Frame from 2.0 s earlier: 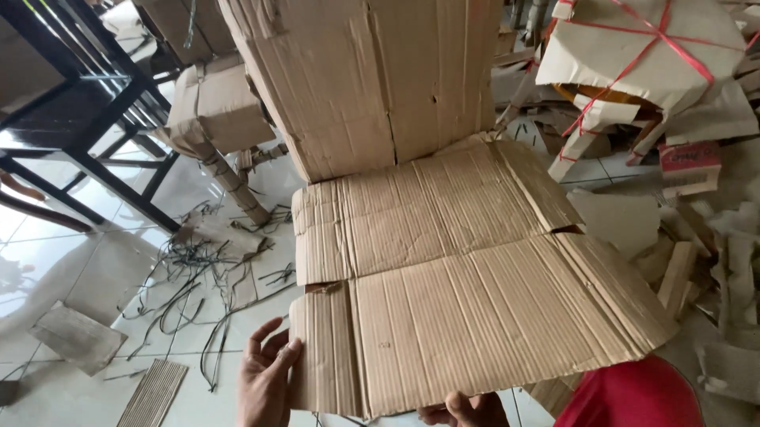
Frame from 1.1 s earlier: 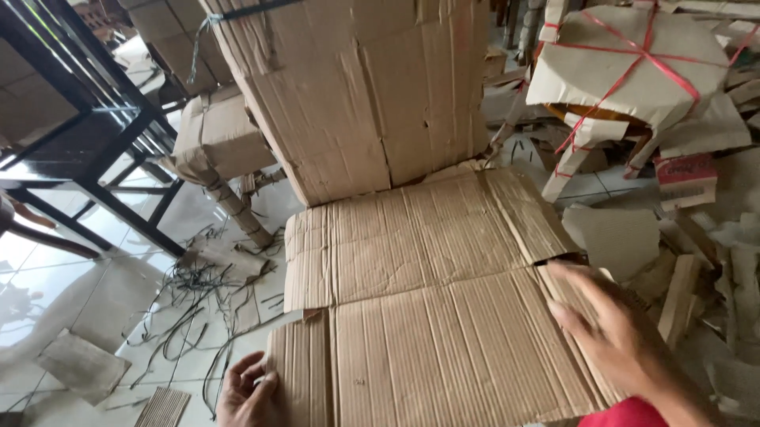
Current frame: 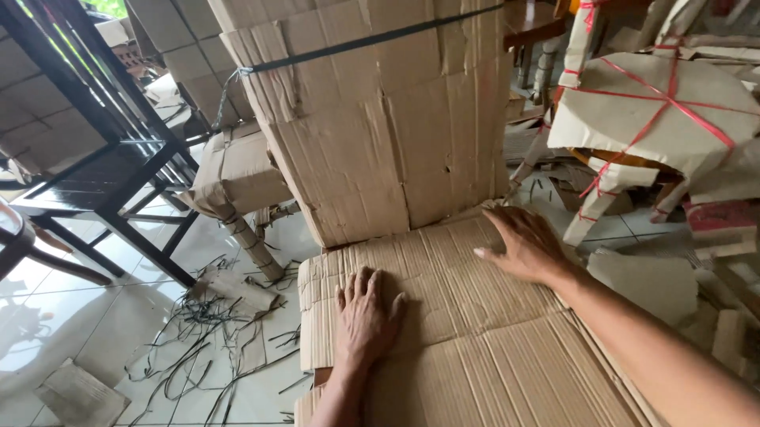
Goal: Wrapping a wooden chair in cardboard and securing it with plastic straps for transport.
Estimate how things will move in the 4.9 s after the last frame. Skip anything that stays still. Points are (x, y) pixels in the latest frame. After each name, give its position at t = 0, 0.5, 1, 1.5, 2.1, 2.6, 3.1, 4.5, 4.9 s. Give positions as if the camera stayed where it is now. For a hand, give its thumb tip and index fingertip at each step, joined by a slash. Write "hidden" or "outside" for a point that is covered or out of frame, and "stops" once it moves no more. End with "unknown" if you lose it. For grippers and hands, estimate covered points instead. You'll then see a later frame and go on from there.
creased brown cardboard sheet: (451, 338) (444, 337) (451, 335) (450, 334) (454, 336) (446, 337) (459, 326) (451, 328) (460, 324)
left hand: (403, 294)/(384, 275) (391, 292)/(369, 270) (311, 289)/(291, 284) (279, 297)/(261, 290) (307, 290)/(303, 285) (316, 289)/(312, 278) (316, 277)/(315, 267) (312, 271)/(315, 281) (349, 259)/(328, 277)
right hand: (478, 253)/(486, 208) (457, 242)/(471, 220) (461, 235)/(471, 207) (460, 222)/(463, 206) (458, 218)/(475, 220) (461, 212)/(478, 215) (474, 221)/(474, 206) (487, 212)/(515, 219) (491, 207)/(516, 217)

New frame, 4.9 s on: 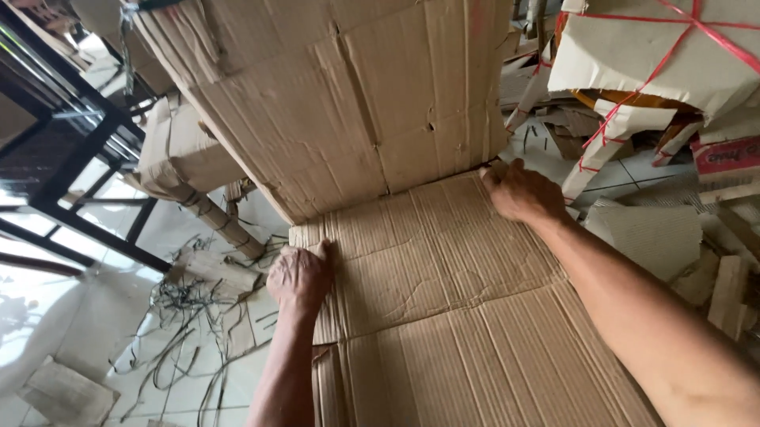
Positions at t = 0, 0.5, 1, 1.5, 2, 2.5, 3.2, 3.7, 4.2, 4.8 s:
creased brown cardboard sheet: (454, 308) (447, 313) (452, 313) (452, 320) (452, 321) (450, 319) (448, 317) (441, 325) (453, 326) (453, 326)
left hand: (323, 244)/(302, 265) (313, 239)/(311, 253) (332, 272)/(276, 245) (316, 401)/outside (296, 395)/(311, 422) (328, 305)/(285, 302) (315, 282)/(312, 297) (274, 315)/(295, 325) outside outside
right hand: (486, 171)/(515, 180) (498, 210)/(518, 178) (592, 343)/(635, 296) (604, 298)/(651, 318) (618, 286)/(645, 314) (534, 254)/(572, 217) (532, 221)/(565, 231) (555, 383)/(559, 321) outside outside

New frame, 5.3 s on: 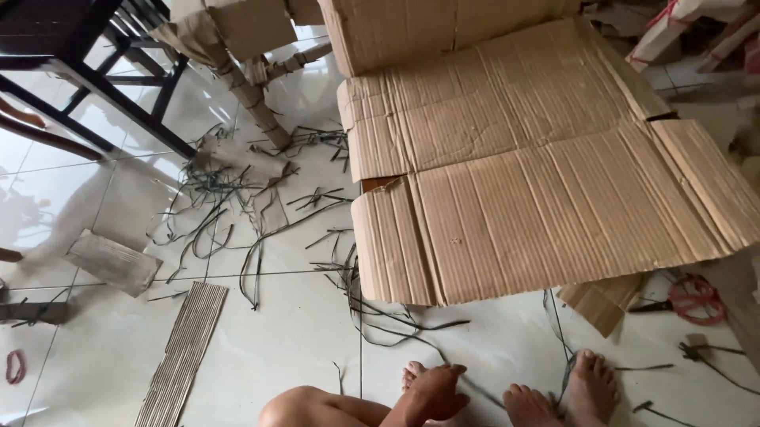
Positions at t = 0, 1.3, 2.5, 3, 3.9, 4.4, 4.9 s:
creased brown cardboard sheet: (517, 157) (517, 157) (517, 157) (517, 157) (494, 88) (485, 65) (476, 42)
wooden chair with cardboard-wrapped backrest: (454, 33) (454, 33) (454, 33) (450, 22) (450, 58) (445, 64) (447, 73)
black plastic strap: (475, 389) (560, 236) (512, 207) (511, 209) (502, 90) (493, 59) (496, 22)
left hand: (465, 396)/(465, 367) (335, 291)/(341, 311) unknown
right hand: (509, 400)/(539, 390) outside (664, 201)/(655, 201) (670, 218)/(665, 211) (646, 147)/(660, 179) (645, 116)/(662, 156) (637, 85)/(663, 125)

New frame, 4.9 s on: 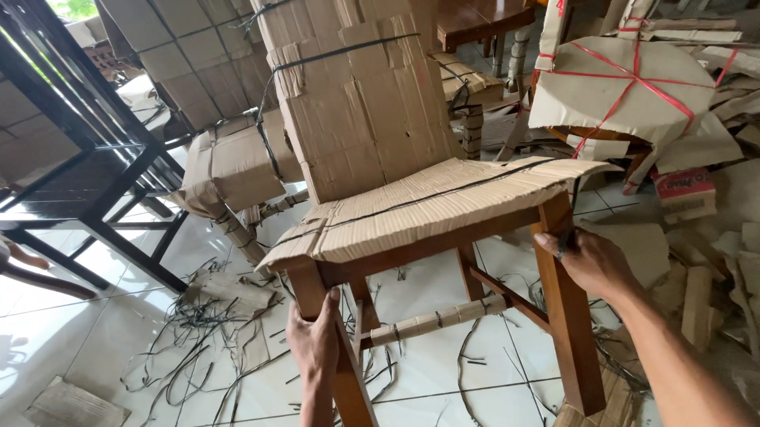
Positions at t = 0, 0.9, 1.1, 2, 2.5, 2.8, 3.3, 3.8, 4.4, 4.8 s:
creased brown cardboard sheet: (416, 204) (413, 189) (411, 185) stops
black plastic strap: (422, 198) (418, 178) (547, 161) (565, 178) (566, 207) (551, 241) (532, 253) (497, 255) (472, 239) (501, 234)
left hand: (334, 290)/(294, 294) (326, 266)/(312, 278) (327, 275)/(298, 278) (363, 292)/(336, 284) (511, 317)/(506, 296) (525, 312)/(529, 310) (495, 315)/(509, 321) (449, 321)/(452, 313) (286, 248)/(285, 240) (309, 235)/(298, 217)
right hand: (540, 235)/(571, 264) (550, 215)/(552, 234) (583, 230)/(576, 240) (566, 271)/(560, 274) (568, 283)/(566, 287) (569, 284)/(566, 289) (557, 293)/(547, 288) (483, 292)/(474, 298) (481, 284)/(472, 290) (505, 284)/(496, 291)

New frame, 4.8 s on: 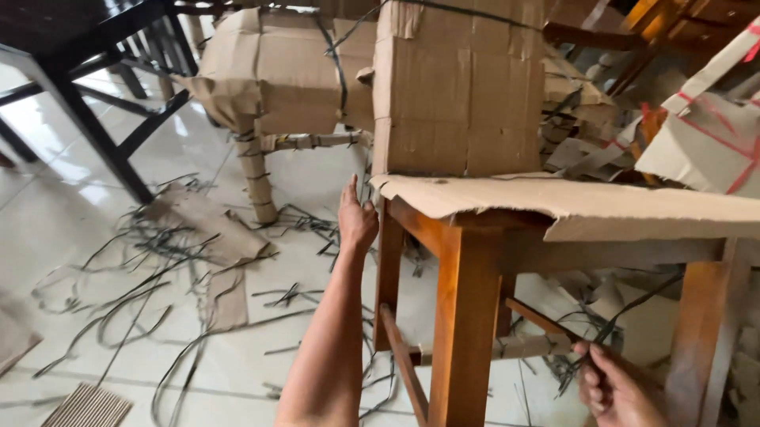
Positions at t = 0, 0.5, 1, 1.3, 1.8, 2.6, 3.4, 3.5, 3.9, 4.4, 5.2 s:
creased brown cardboard sheet: (564, 199) (564, 199) (564, 199) (564, 199) (564, 199) (564, 199) (564, 199) (588, 208) (566, 210) (550, 224) (551, 223)
wooden chair with cardboard-wrapped backrest: (517, 237) (517, 237) (517, 237) (517, 237) (517, 237) (517, 237) (517, 237) (521, 237) (494, 253) (482, 275) (484, 276)
black plastic strap: (641, 299) (521, 177) (498, 172) (487, 173) (534, 186) (542, 201) (488, 194) (498, 195) (503, 212) (453, 229) (360, 286)
left hand: (365, 204)/(354, 175) (383, 192)/(381, 182) (381, 193)/(372, 185) (355, 160)/(360, 165) (392, 235)/(389, 254) (426, 321)/(435, 340) (389, 289)/(401, 292) (388, 285)/(401, 293) (375, 296)/(393, 303) (351, 300)/(368, 302) (350, 310)/(362, 335)
right hand: (598, 346)/(579, 349) (581, 360)/(561, 365) (570, 373)/(544, 369) (566, 364)/(543, 370) (549, 376)/(533, 386) (436, 334)/(430, 325) (566, 275)/(579, 195) (545, 259)/(558, 214) (552, 274)/(559, 238) (537, 289)/(552, 254) (556, 314)/(561, 260)

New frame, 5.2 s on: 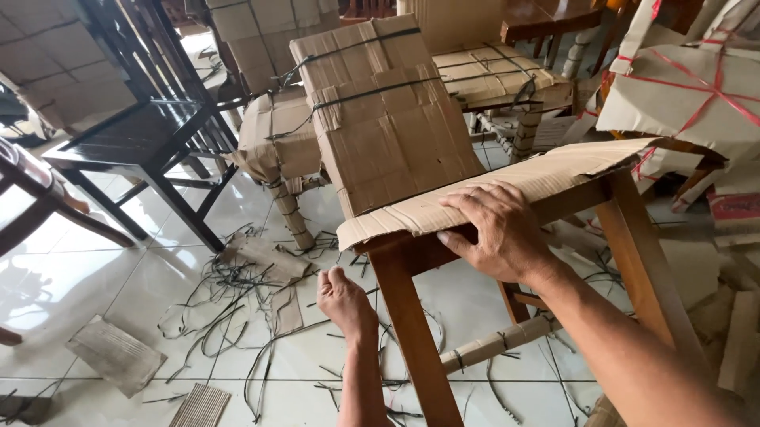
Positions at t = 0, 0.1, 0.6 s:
left hand: (337, 272)/(345, 285) (347, 268)/(355, 281) (369, 271)/(372, 271)

